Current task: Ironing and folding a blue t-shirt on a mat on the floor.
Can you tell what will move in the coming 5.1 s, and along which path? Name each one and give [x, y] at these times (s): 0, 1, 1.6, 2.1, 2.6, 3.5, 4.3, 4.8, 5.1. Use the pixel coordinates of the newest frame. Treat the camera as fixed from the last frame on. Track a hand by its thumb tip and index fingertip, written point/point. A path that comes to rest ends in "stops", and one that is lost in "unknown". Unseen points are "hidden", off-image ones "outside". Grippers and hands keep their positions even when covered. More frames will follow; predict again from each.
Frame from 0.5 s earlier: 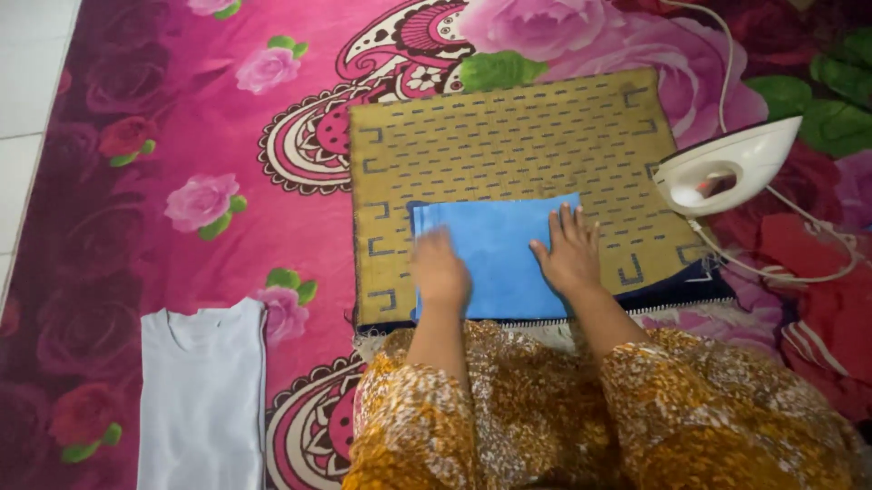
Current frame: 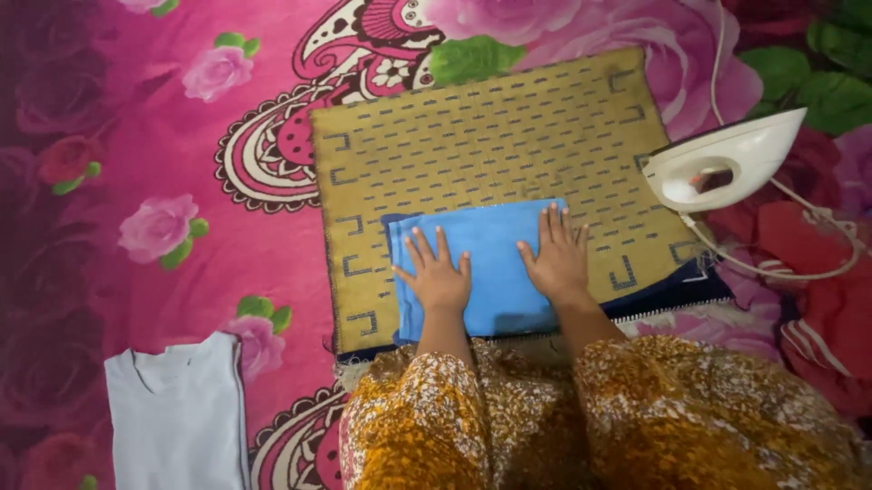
blue t-shirt: [488, 269] [488, 298] [539, 249] [516, 270] [498, 266] stops
white electric iron: [719, 165] [719, 165] [719, 165] [719, 165] [719, 165] [696, 154] [554, 217] [588, 211] [615, 208]
left hand: [466, 254]/[437, 229] [551, 258]/[509, 241] [484, 191]/[491, 207] [423, 240]/[438, 234] [422, 269]/[422, 265] [455, 258]/[430, 235] [451, 250]/[428, 235] [451, 250]/[427, 237] [433, 246]/[426, 232]
right hand: [519, 245]/[546, 210] [527, 307]/[533, 280] [590, 283]/[525, 329] [592, 233]/[587, 218] [572, 263]/[578, 248] [688, 169]/[717, 156] [533, 195]/[567, 188] [575, 175]/[608, 179] [596, 185]/[633, 182]

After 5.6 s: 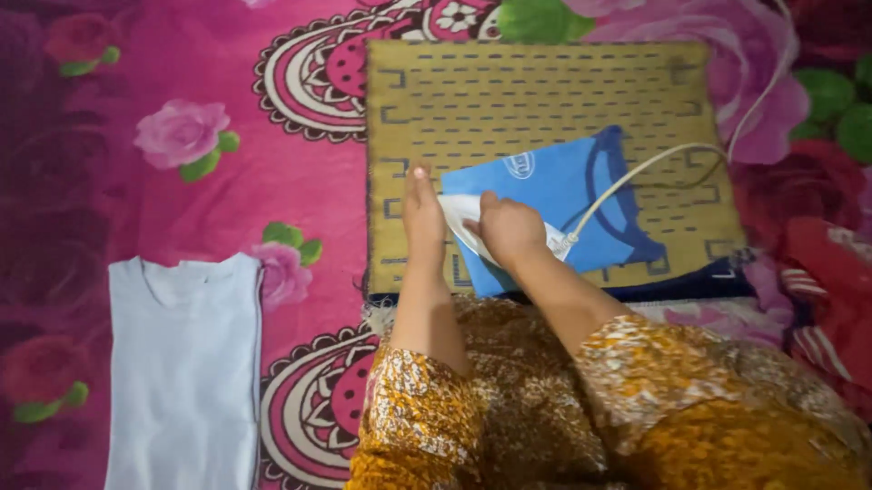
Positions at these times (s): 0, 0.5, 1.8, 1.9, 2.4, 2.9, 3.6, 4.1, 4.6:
blue t-shirt: [556, 204] [556, 204] [556, 204] [556, 204] [556, 204] [549, 230] [412, 254] [69, 412] [174, 358]
white electric iron: [497, 229] [484, 231] [619, 242] [631, 244] [745, 159] [737, 195] hidden hidden hidden
left hand: [417, 171]/[418, 160] [421, 179]/[430, 169] [524, 264]/[499, 231] [520, 260]/[496, 229] [477, 233]/[473, 219] [468, 247]/[448, 246] [349, 271]/[352, 257] outside/[62, 471] [181, 454]/[160, 470]
right hand: [466, 224]/[491, 208] [453, 227]/[477, 207] [584, 223]/[614, 217] [595, 232]/[626, 228] [718, 167]/[730, 165] [697, 203]/[720, 202] [474, 208]/[472, 201] [188, 279]/[177, 267] [283, 296]/[285, 279]

